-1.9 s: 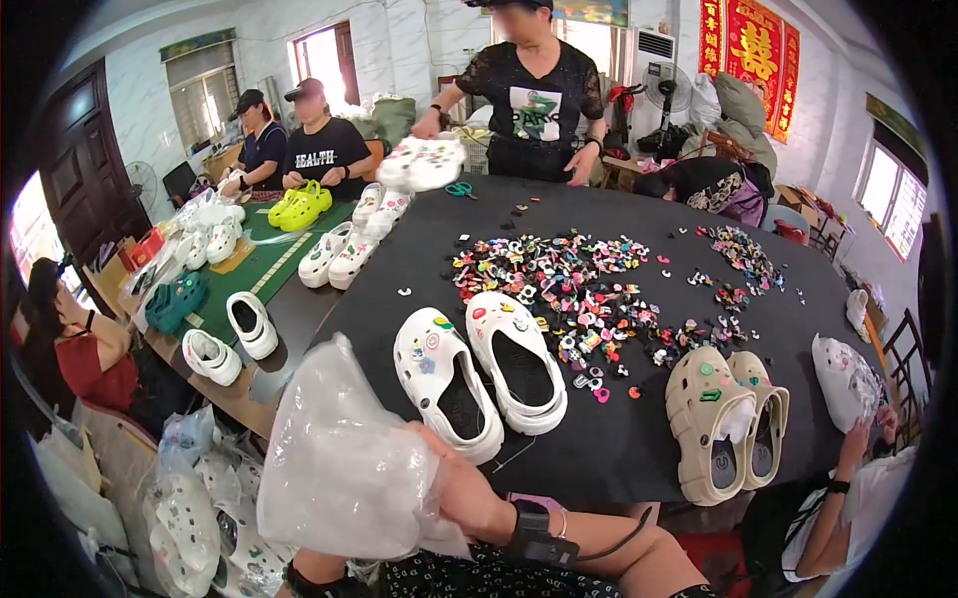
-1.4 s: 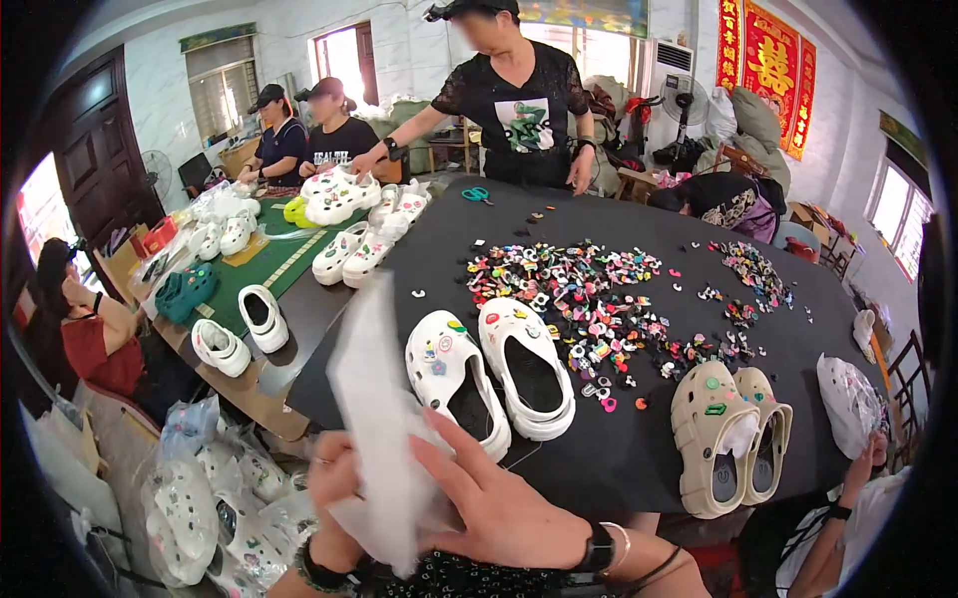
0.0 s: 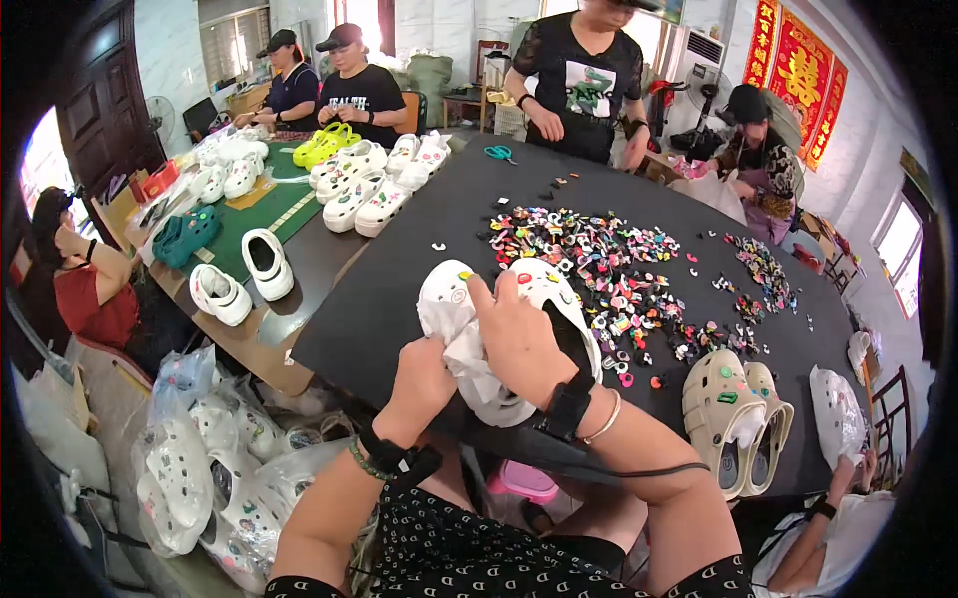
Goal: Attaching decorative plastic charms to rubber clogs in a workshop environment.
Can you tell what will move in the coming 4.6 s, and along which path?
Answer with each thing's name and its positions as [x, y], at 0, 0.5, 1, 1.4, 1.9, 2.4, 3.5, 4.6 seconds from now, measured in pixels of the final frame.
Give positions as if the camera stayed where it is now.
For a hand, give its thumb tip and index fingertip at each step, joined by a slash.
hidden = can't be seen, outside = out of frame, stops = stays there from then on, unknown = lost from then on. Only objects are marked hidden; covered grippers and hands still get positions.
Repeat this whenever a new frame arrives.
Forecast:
translucent plastic bag: [461, 344] [478, 339] [491, 348] [481, 340] [499, 328] [446, 312] [438, 290] [438, 290]
white clog with lollipop charm: [467, 336] [472, 336] [476, 337] [471, 335] [480, 337] [474, 328] [455, 313] [455, 313]
white clog with red charm: [560, 314] [560, 314] [560, 314] [560, 314] [560, 314] [568, 382] [490, 400] [494, 400]
left hand: [468, 355]/[456, 345] [465, 345]/[458, 348] [469, 349]/[467, 331] [470, 346]/[470, 322] [475, 349]/[441, 310] [437, 319]/[456, 289] [509, 391]/[515, 377] [484, 371]/[497, 367]
right hand: [496, 332]/[489, 299] [498, 308]/[494, 285] [519, 357]/[494, 327] [497, 310]/[493, 288] [569, 385]/[586, 355] [515, 390]/[508, 373] [526, 403]/[540, 365] [614, 377]/[628, 363]

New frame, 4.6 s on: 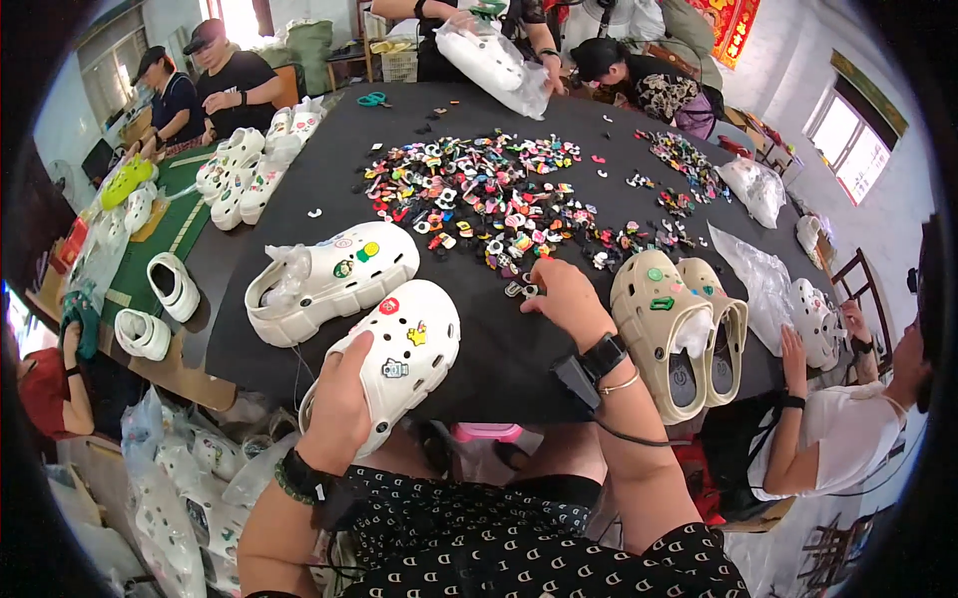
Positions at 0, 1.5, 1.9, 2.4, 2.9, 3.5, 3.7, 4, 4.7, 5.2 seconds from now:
translucent plastic bag: [287, 274] [287, 274] [287, 274] [287, 274] [287, 274] [287, 274] [287, 274] [272, 256] [266, 259] [263, 260]
white clog with lollipop charm: [332, 281] [332, 281] [332, 281] [332, 281] [332, 281] [343, 266] [343, 267] [347, 270] stops
white clog with red charm: [389, 363] [376, 370] [372, 370] [378, 367] [351, 344] [363, 347] stops
green leaf charm: hidden hidden [388, 345] [378, 333] [370, 322] stops
small pink charm: hidden hidden hidden hidden hidden hidden hidden [532, 253] [398, 232] [375, 254]
left hand: [367, 335]/[386, 326] [378, 350]/[400, 343] [392, 357]/[406, 354] [397, 360]/[397, 349] [353, 327]/[319, 338] [313, 234]/[291, 264] [317, 237]/[300, 265] [326, 260]/[315, 282] [331, 267]/[322, 291] [331, 266]/[321, 292]
right hand: [528, 302]/[541, 284] [409, 350]/[418, 345] [411, 343]/[410, 327] [413, 343]/[396, 294] [424, 409]/[389, 341] [516, 278]/[530, 268] [518, 277]/[531, 267] [529, 253]/[544, 241] [397, 239]/[390, 230] [383, 263]/[375, 255]

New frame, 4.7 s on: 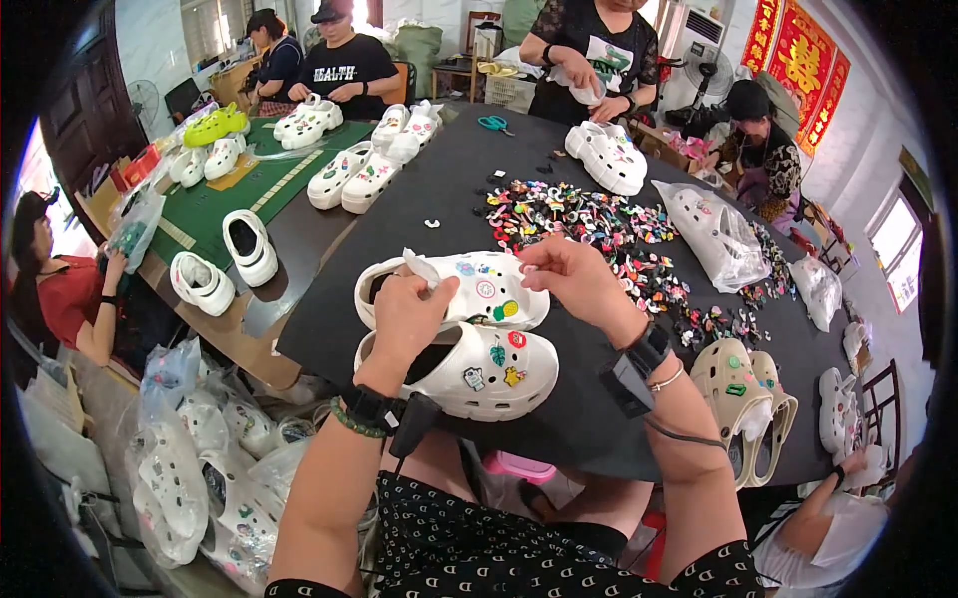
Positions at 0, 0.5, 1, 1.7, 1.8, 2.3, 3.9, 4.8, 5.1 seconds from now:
translucent plastic bag: [422, 269] [420, 269] [418, 270] [433, 271] [437, 273] [424, 279] [427, 282] [440, 269] [440, 254]
small pink charm: [528, 271] [498, 284] [499, 288] [485, 301] [492, 298] [498, 298] [491, 288] [502, 294] hidden
left hand: [452, 285]/[432, 305] [452, 285]/[431, 306] [451, 284]/[429, 306] [452, 291]/[431, 314] [451, 292]/[431, 314] [449, 290]/[428, 313] [454, 298]/[441, 308] [451, 286]/[429, 295] [409, 340]/[391, 273]
right hand: [527, 277]/[520, 266] [505, 295]/[498, 286] [501, 294]/[505, 285] [491, 309]/[493, 253] [492, 307]/[496, 253] [502, 301]/[505, 288] [496, 303]/[491, 280] [519, 303]/[529, 246] [575, 389]/[583, 364]

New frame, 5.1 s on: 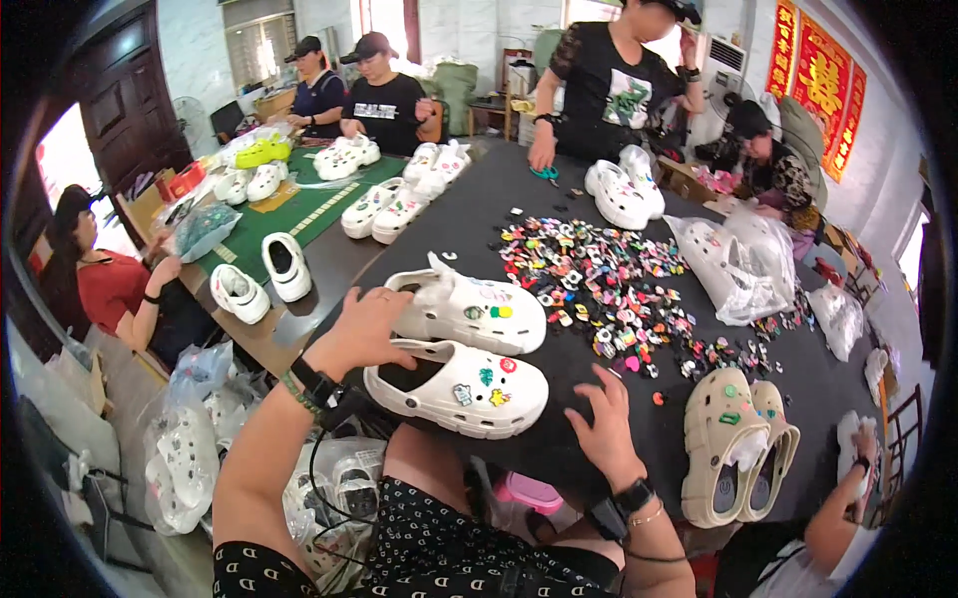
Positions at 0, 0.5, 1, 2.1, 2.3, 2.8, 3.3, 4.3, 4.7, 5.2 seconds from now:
translucent plastic bag: [440, 278] [411, 295] hidden hidden hidden hidden hidden hidden hidden hidden
white clog with lollipop charm: [465, 311] [439, 296] [264, 216] [328, 257] [328, 257] [328, 257] [328, 257] [328, 257] [328, 257] hidden
white clog with red charm: [457, 389] [451, 361] [310, 223] [288, 268] [288, 268] [288, 268] [288, 268] [288, 268] hidden hidden
beige clog with green charms: [721, 444] [721, 444] [721, 444] [721, 444] [721, 444] [713, 436] [627, 386] [434, 339] [478, 314] [513, 331]
beige clog with smiley charm: [771, 446] [771, 446] [771, 446] [771, 446] [771, 446] [767, 452] [714, 390] [510, 383] [493, 391] [463, 400]
green leaf charm: [486, 375] [486, 336] hidden hidden hidden hidden hidden hidden hidden hidden
left hand: [422, 356]/[411, 297] [408, 336]/[388, 323] [276, 234]/[265, 238] [662, 412]/[682, 392] [735, 486]/[765, 474] [750, 464]/[749, 459] [676, 370]/[677, 370] [475, 394]/[435, 372] [455, 364]/[458, 339] [425, 345]/[439, 307]
right hand: [572, 414]/[581, 390] [577, 422]/[582, 406] [582, 425]/[585, 409] [565, 413]/[569, 398] [545, 409]/[555, 392] [560, 416]/[567, 399] [571, 420]/[582, 395] [576, 419]/[580, 403] [576, 419]/[580, 403] unknown

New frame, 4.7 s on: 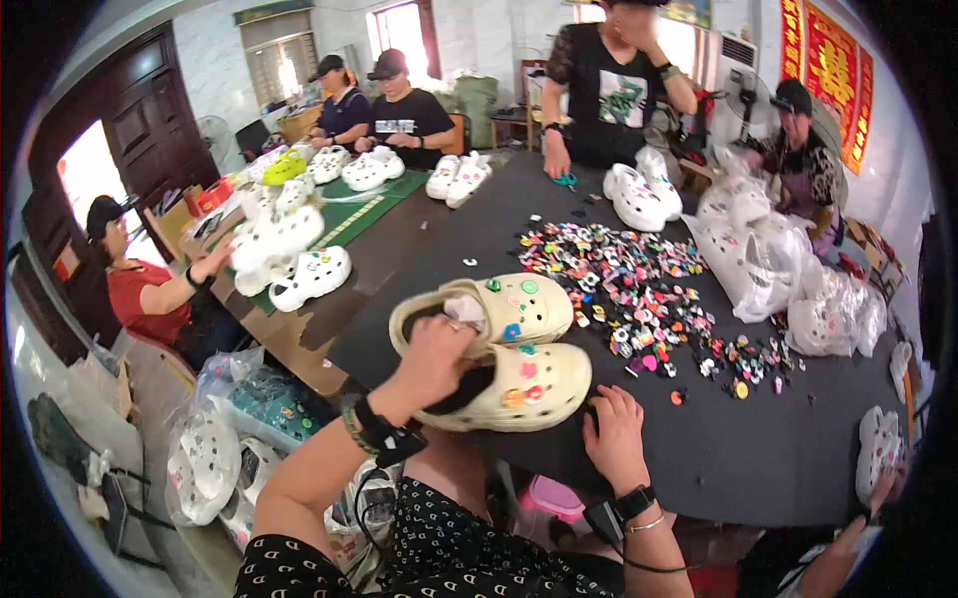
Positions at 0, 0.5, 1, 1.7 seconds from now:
beige clog with green charms: [486, 311] [519, 325] stops
beige clog with smiley charm: [506, 389] [477, 399] [473, 395] [494, 389]
left hand: [470, 363]/[472, 338] [439, 344]/[453, 307] [475, 350]/[470, 359] [507, 361]/[509, 356]

